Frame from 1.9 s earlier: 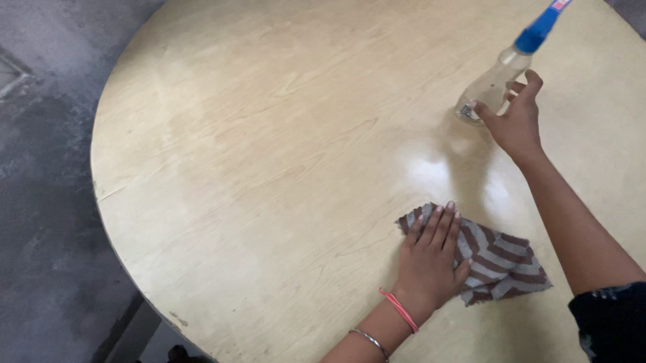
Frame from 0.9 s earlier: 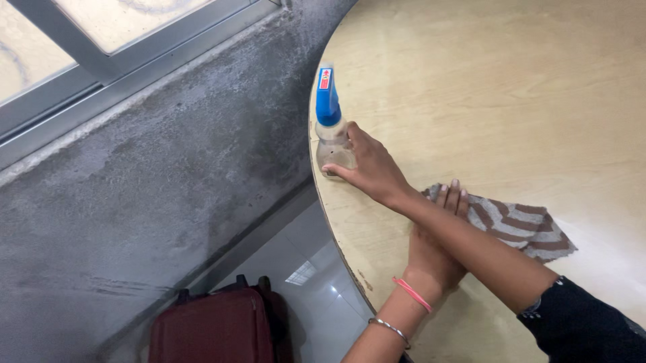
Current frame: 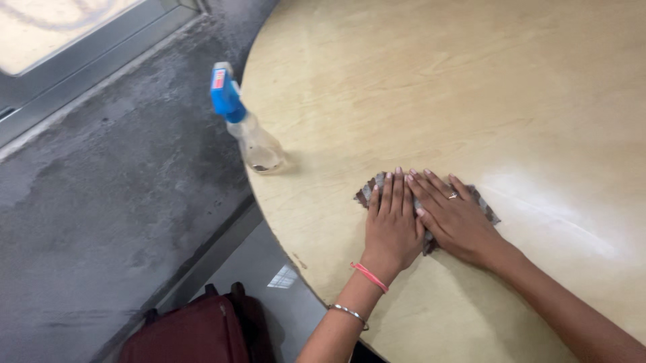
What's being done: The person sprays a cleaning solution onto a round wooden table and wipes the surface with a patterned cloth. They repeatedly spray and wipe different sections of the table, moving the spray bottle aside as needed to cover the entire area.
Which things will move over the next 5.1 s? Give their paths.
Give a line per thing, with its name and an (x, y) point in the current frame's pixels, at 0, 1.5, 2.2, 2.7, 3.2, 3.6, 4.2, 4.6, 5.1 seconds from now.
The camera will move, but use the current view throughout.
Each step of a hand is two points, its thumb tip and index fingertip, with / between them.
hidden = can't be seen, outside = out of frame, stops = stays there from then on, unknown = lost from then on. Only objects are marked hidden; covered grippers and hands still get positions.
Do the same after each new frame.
brown and grey zigzag-patterned cloth: (426, 207) (480, 134) outside (630, 146) (539, 174) (621, 283) (591, 139) outside outside
left hand: (420, 215)/(404, 177) (471, 134)/(463, 103) outside (627, 140)/(624, 107) (532, 171)/(526, 137) (576, 240)/(593, 215) (544, 143)/(538, 110) (547, 138)/(544, 108) (598, 150)/(609, 111)
right hand: (423, 213)/(414, 180) (478, 138)/(484, 109) outside (633, 146)/outside (537, 178)/(545, 145) (578, 271)/(608, 218) (558, 119)/(560, 91) outside (625, 229)/outside

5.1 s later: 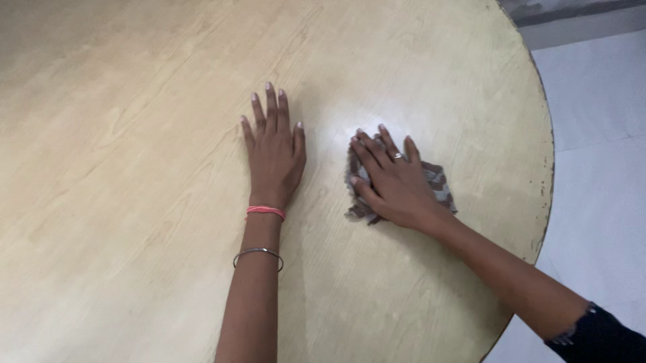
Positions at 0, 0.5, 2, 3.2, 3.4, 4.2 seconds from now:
brown and grey zigzag-patterned cloth: (399, 186) (399, 90) (520, 86) (368, 118) (355, 97) (489, 79)
left hand: (300, 128)/(283, 92) (338, 120)/(315, 86) (336, 122)/(320, 93) (328, 134)/(313, 106) (323, 99)/(308, 67) (329, 79)/(314, 47)
right hand: (357, 180)/(356, 141) (372, 79)/(375, 49) (497, 68)/(517, 45) (333, 116)/(324, 83) (320, 90)/(316, 62) (469, 61)/(489, 42)

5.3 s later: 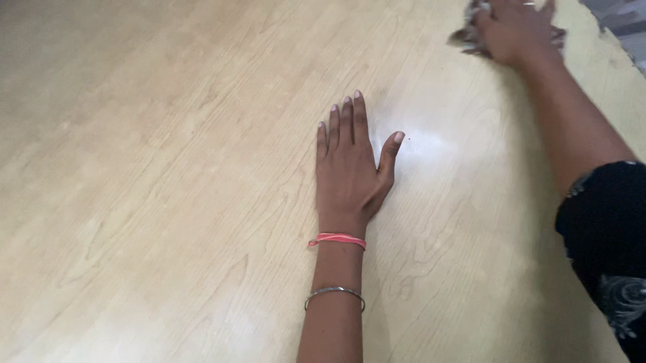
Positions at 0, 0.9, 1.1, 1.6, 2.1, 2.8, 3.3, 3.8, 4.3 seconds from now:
brown and grey zigzag-patterned cloth: (507, 30) (399, 143) (357, 91) (498, 152) (407, 292) (436, 150) (493, 328) (336, 241) (463, 182)
left hand: (398, 134)/(352, 97) (353, 116)/(315, 90) (363, 125)/(319, 96) (347, 145)/(330, 117) (290, 222)/(253, 192) (289, 223)/(253, 197) (298, 224)/(255, 198) (263, 233)/(240, 200) (299, 234)/(258, 203)
right hand: (482, 11)/outside (343, 161)/(327, 116) (314, 90)/(303, 58) (463, 129)/(481, 95) (353, 297)/(344, 243) (402, 140)/(409, 103) (435, 316)/(436, 254) (276, 254)/(259, 200) (426, 171)/(431, 129)

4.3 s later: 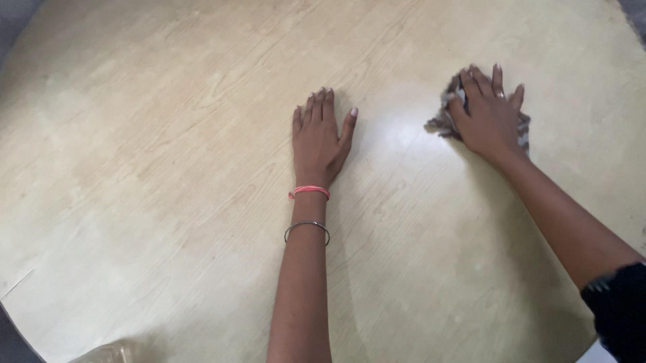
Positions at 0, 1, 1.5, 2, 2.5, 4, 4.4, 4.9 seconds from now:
brown and grey zigzag-patterned cloth: (478, 116) (526, 165) (565, 280) (495, 203) (572, 208) (414, 355) (315, 322) (429, 213)
left hand: (352, 112)/(326, 90) (415, 166)/(390, 132) (415, 167)/(389, 135) (410, 170)/(389, 137) (403, 168)/(384, 136) (280, 255)/(243, 223) (200, 275)/(207, 218) (245, 255)/(235, 212)
right hand: (453, 100)/(466, 71) (490, 150)/(510, 115) (524, 261)/(554, 220) (454, 192)/(464, 150) (540, 194)/(561, 159) (371, 360)/(369, 294) (287, 337)/(252, 300) (403, 208)/(407, 168)

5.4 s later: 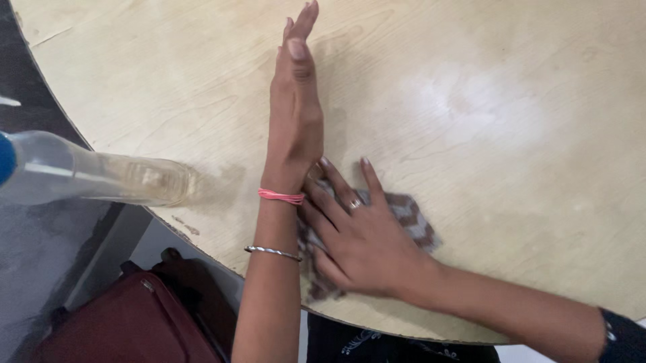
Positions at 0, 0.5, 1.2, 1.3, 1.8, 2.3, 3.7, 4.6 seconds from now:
brown and grey zigzag-patterned cloth: (363, 240) (455, 54) (494, 6) outside (413, 115) outside outside outside
left hand: (298, 55)/(312, 7) (311, 60)/(284, 26) (334, 57)/(283, 26) (331, 57)/(283, 26) (326, 49)/(282, 14) (346, 23)/outside outside outside
right hand: (315, 248)/(305, 194) (426, 43)/outside outside outside (366, 131)/(356, 65) outside (488, 19)/outside (475, 43)/outside

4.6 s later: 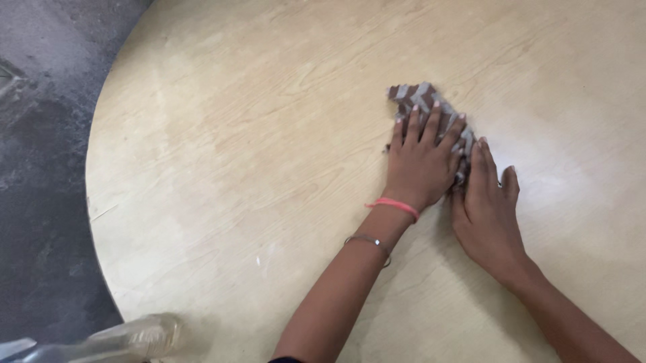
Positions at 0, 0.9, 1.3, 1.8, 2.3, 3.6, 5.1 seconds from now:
clear spray bottle with blue trigger head: (106, 345) (106, 345) (106, 345) (106, 345) (106, 345) (106, 345) (154, 181)
brown and grey zigzag-patterned cloth: (431, 131) (248, 186) (384, 158) (254, 101) (238, 201) (231, 220) (172, 256)
left hand: (459, 150)/(462, 116) (273, 190)/(249, 163) (410, 170)/(395, 132) (278, 101)/(254, 78) (272, 205)/(239, 173) (265, 216)/(225, 192) (201, 257)/(160, 229)
right hand: (456, 191)/(476, 145) (454, 182)/(463, 149) (450, 180)/(460, 145) (453, 185)/(460, 150) (321, 190)/(316, 153) (300, 189)/(302, 151) (125, 184)/(138, 111)

